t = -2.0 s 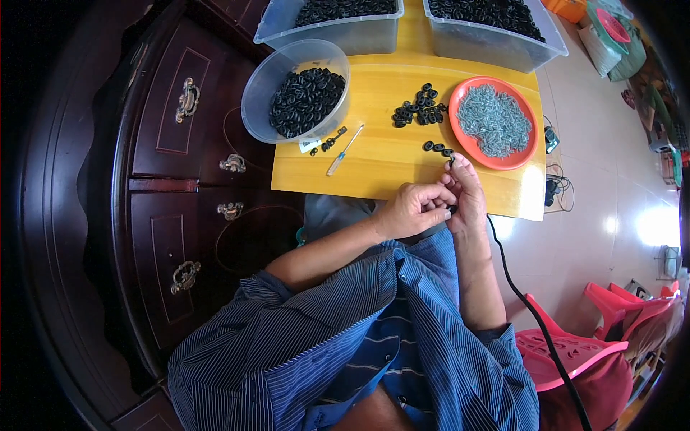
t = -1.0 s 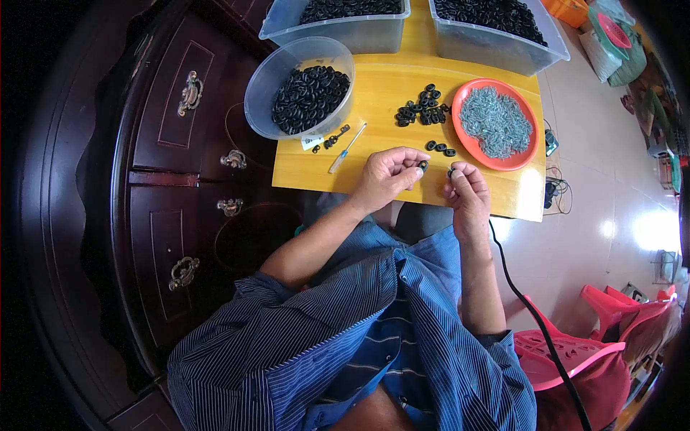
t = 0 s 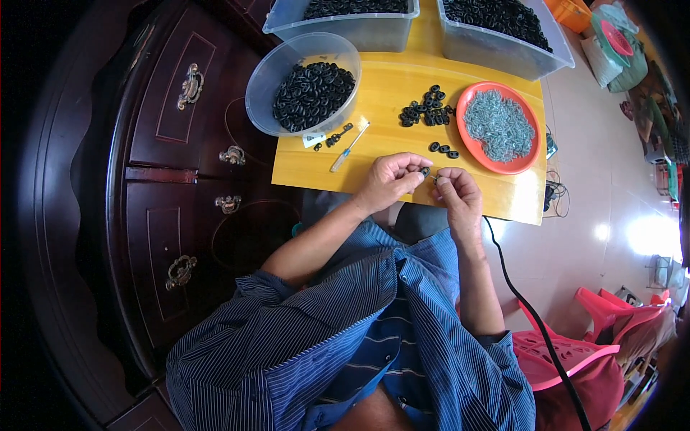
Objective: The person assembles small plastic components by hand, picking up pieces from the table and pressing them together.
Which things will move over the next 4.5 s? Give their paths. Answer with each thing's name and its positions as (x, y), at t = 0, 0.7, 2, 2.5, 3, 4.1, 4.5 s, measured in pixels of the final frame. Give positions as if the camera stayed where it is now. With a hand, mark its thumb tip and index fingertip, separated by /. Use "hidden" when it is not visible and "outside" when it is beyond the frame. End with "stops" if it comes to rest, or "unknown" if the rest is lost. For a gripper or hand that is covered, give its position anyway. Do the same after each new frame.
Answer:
black oval plastic shell: (425, 171) (425, 171) (428, 174) (427, 176) (431, 177) (437, 179) (441, 180)
left hand: (420, 177)/(430, 166) (422, 178)/(431, 167) (423, 180)/(430, 170) (424, 183)/(433, 172) (430, 187)/(435, 159) (439, 187)/(443, 172) (445, 186)/(448, 173)

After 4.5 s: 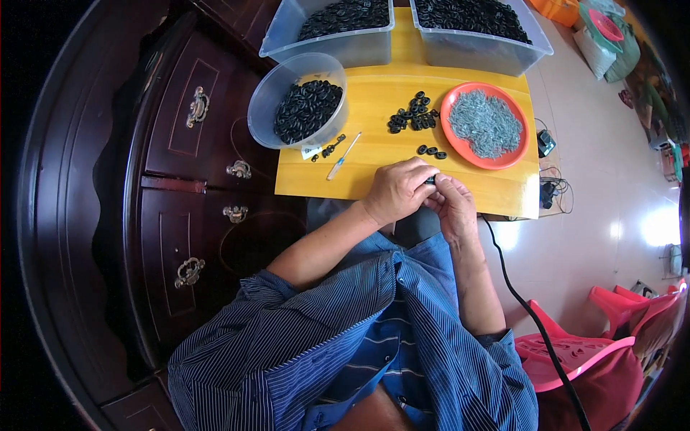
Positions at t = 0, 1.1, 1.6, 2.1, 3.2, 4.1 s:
left hand: (433, 186)/(435, 172) (441, 178)/(444, 163) (440, 179)/(444, 161) (362, 34)/(366, 22) (396, 178)/(394, 177) (403, 182)/(404, 180)
right hand: (442, 176)/(433, 177) (451, 170)/(443, 171) (452, 168)/(444, 173) (442, 171)/(437, 175) (434, 171)/(430, 178) (448, 169)/(454, 157)

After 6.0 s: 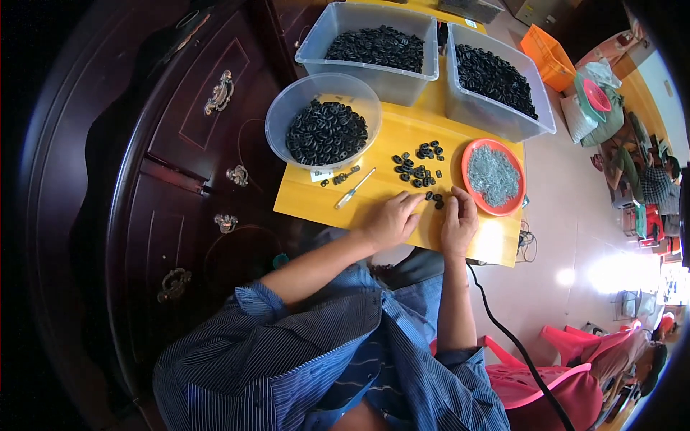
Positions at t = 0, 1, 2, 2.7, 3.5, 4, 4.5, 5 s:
left hand: (417, 214)/(424, 196) (421, 201)/(415, 200) (418, 190)/(414, 191) (417, 190)/(415, 191) (414, 186)/(413, 186) (417, 192)/(416, 190) stops
right hand: (453, 199)/(455, 191) (451, 198)/(452, 194) (494, 193)/(500, 193) (498, 183)/(502, 186) (436, 193)/(435, 189) (429, 196)/(427, 193) (428, 195)/(432, 190) (427, 195)/(432, 189)

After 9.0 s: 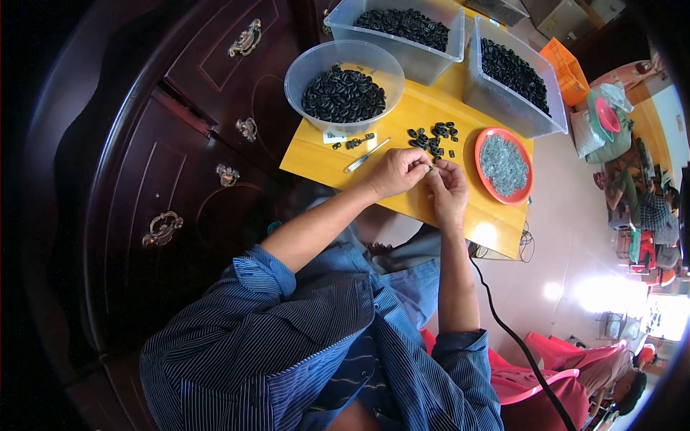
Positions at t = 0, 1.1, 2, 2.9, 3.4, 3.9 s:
small black plastic insert: (431, 168) (429, 164) (428, 167) (423, 187) stops
left hand: (426, 168)/(425, 166) (425, 164)/(424, 164) (425, 168)/(425, 168) (438, 246)/(449, 235) (391, 411)/(488, 405) (394, 249)/(397, 242)
right hand: (433, 171)/(438, 165) (394, 204)/(374, 199) (378, 234)/(369, 228) (403, 230)/(392, 225) (394, 234)/(388, 229) (392, 238)/(387, 238)

